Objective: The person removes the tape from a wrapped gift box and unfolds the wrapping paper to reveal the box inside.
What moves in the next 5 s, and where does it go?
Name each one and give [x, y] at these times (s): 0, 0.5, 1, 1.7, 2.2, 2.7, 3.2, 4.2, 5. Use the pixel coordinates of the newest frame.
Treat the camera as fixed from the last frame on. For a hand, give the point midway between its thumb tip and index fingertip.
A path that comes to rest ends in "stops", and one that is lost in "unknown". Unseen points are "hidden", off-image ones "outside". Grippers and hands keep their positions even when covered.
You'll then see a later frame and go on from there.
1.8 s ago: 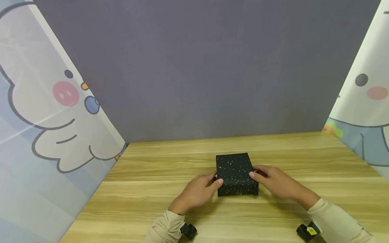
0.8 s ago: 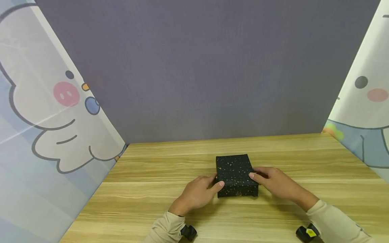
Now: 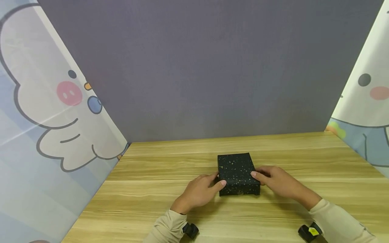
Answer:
gift box wrapped in black speckled paper: [238, 174] [238, 174] [238, 174] [238, 166] [239, 162] stops
left hand: [222, 179] [222, 179] [222, 178] [225, 169] [225, 166] [224, 165] [225, 165] [221, 162] [219, 159]
right hand: [255, 174] [255, 174] [255, 175] [257, 170] [258, 166] stops

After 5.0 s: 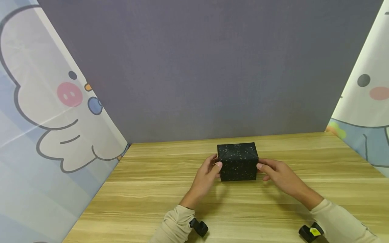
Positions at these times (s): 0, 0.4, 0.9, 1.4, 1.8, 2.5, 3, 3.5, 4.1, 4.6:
left hand: [219, 160] [220, 160] [221, 160] [220, 160] [222, 160] [225, 165] [226, 169] [228, 173] stops
right hand: [261, 165] [261, 163] [260, 164] [259, 164] [258, 161] [255, 164] [256, 169] stops

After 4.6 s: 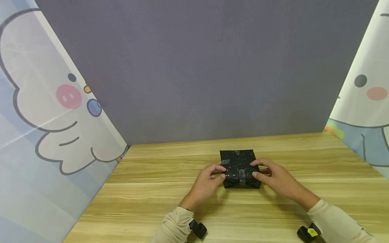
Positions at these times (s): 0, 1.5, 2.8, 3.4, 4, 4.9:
left hand: [227, 176] [227, 171] [230, 166] [229, 165] [227, 165] [222, 162]

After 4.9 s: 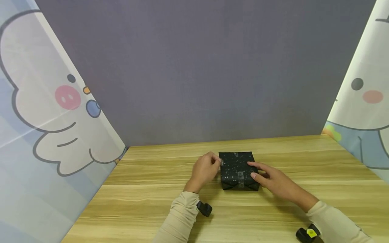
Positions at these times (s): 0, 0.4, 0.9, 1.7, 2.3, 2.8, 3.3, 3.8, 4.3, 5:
left hand: [221, 164] [225, 164] [225, 166] [217, 165] [219, 169] [221, 161] [224, 168] [224, 175] [224, 180] [225, 178]

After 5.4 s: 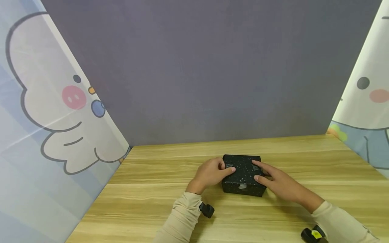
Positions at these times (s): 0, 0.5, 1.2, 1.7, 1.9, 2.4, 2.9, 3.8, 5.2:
left hand: [230, 174] [232, 172] [236, 168] [233, 167] [234, 167] [233, 166] [229, 167] [232, 168] [222, 168]

